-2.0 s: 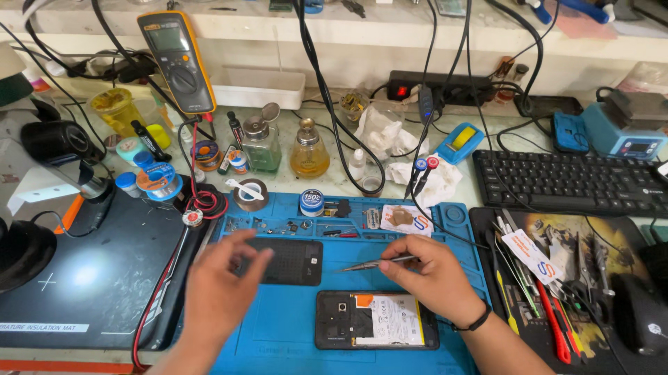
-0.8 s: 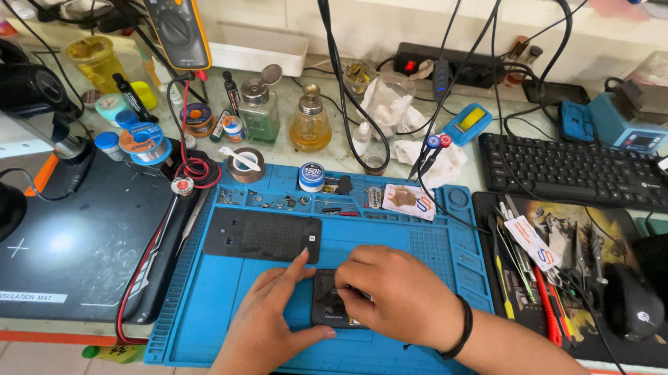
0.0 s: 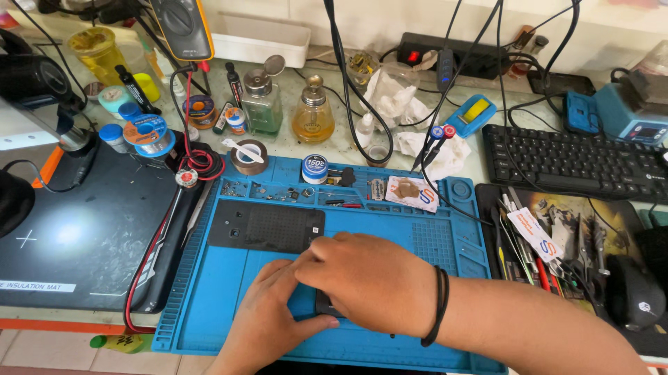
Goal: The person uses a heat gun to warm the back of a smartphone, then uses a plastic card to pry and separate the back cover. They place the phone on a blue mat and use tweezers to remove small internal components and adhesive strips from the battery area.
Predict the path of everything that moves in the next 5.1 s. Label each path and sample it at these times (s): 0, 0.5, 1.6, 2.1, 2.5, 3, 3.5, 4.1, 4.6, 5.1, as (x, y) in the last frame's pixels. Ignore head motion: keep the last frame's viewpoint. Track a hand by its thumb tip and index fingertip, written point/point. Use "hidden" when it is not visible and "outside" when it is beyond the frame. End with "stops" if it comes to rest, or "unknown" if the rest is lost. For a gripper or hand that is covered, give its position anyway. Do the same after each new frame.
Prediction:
metal tweezers: hidden hidden (363, 244) (371, 239) (384, 254) (362, 286) hidden hidden hidden hidden
left hand: (332, 326)/(312, 254) (330, 328)/(316, 270) (239, 200)/(232, 185) (246, 187)/(234, 168) (332, 319)/(319, 236) (332, 324)/(319, 240) (324, 311)/(320, 243) (323, 310)/(324, 267) (323, 315)/(322, 275) (325, 320)/(314, 295)
right hand: (327, 295)/(312, 275) (329, 307)/(318, 291) (376, 242)/(376, 239) (382, 242)/(382, 236) (391, 253)/(393, 244) (362, 294)/(362, 282) (331, 316)/(326, 305) (321, 315)/(307, 309) (325, 315)/(312, 308) (334, 320)/(316, 309)

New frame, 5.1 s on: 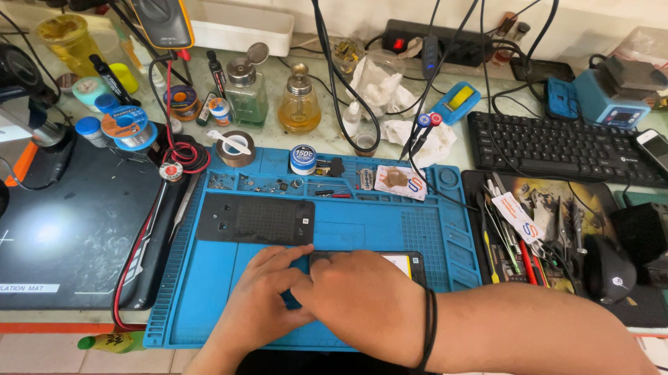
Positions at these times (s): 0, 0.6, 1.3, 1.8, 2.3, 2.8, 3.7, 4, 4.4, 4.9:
metal tweezers: hidden hidden (399, 207) (401, 213) (366, 261) hidden hidden hidden hidden (354, 257)
left hand: (317, 310)/(305, 287) (318, 304)/(310, 292) (235, 176)/(225, 178) (243, 175)/(224, 178) (324, 299)/(315, 232) (320, 297)/(311, 234) (320, 306)/(315, 247) (318, 306)/(314, 248) (324, 307)/(320, 255) (316, 284)/(311, 275)
right hand: (326, 310)/(308, 300) (343, 298)/(328, 292) (411, 202)/(414, 195) (411, 208)/(412, 201) (363, 265)/(360, 253) (338, 291)/(329, 281) (336, 309)/(328, 292) (337, 309)/(330, 298) (347, 302)/(336, 294) (363, 264)/(363, 253)

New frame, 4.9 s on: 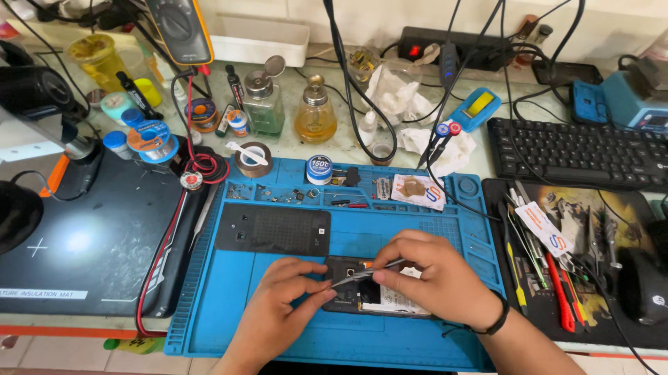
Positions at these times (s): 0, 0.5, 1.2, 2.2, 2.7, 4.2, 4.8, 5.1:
metal tweezers: (367, 272) (388, 233) (393, 235) hidden hidden hidden hidden (367, 278)
left hand: (328, 299)/(324, 289) (256, 200)/(250, 194) (254, 185)/(237, 173) (340, 314)/(321, 243) (339, 318)/(325, 247) (338, 322)/(332, 270) (342, 323)/(334, 276) (334, 305)/(332, 287)
right hand: (376, 280)/(376, 269) (401, 241)/(404, 232) (400, 239)/(404, 233) (367, 301)/(368, 293) (363, 313)/(355, 303) (366, 311)/(358, 292) (378, 306)/(371, 297) (375, 288)/(372, 274)

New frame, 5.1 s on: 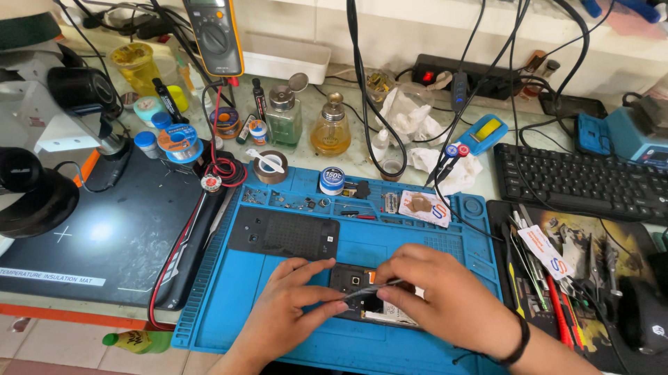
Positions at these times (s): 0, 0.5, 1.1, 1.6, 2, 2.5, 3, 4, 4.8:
metal tweezers: (376, 288) (406, 236) (412, 232) (480, 269) (472, 273) (459, 268) (454, 272) (403, 281) (428, 272)
left hand: (341, 313)/(340, 295) (283, 231)/(278, 229) (305, 230)/(289, 204) (352, 318)/(338, 251) (354, 322)/(338, 247) (350, 321)/(333, 245) (349, 325)/(334, 249) (348, 305)/(342, 272) (269, 193)/(264, 191)
right hand: (384, 297)/(382, 283) (419, 238)/(420, 233) (427, 237)/(429, 229) (485, 275)/(491, 267) (477, 279)/(480, 269) (457, 279)/(443, 258) (460, 278)/(445, 256) (419, 287)/(418, 278) (434, 282)/(434, 272)

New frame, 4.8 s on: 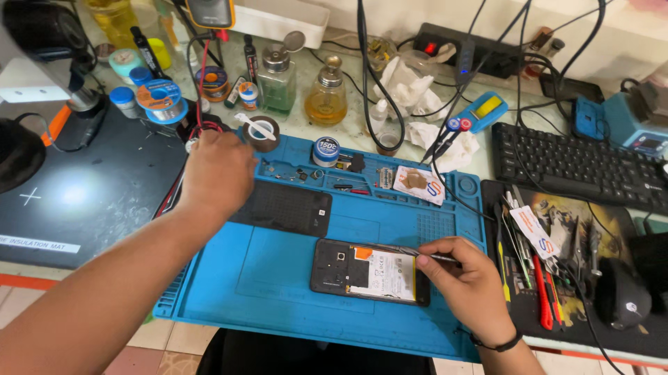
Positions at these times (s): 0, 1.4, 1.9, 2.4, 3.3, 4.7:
metal tweezers: (417, 253) (451, 241) (452, 241) (428, 255) (400, 249) (466, 280)
left hand: (254, 164)/(249, 161) (339, 289)/(330, 244) (339, 291)/(329, 241) (333, 273)/(328, 250) (260, 185)/(255, 184) (315, 295)/(309, 240)
right hand: (423, 263)/(424, 253) (450, 252)/(439, 230) (449, 245)/(436, 225) (437, 261)/(441, 251) (410, 254)/(410, 250) (482, 276)/(485, 267)

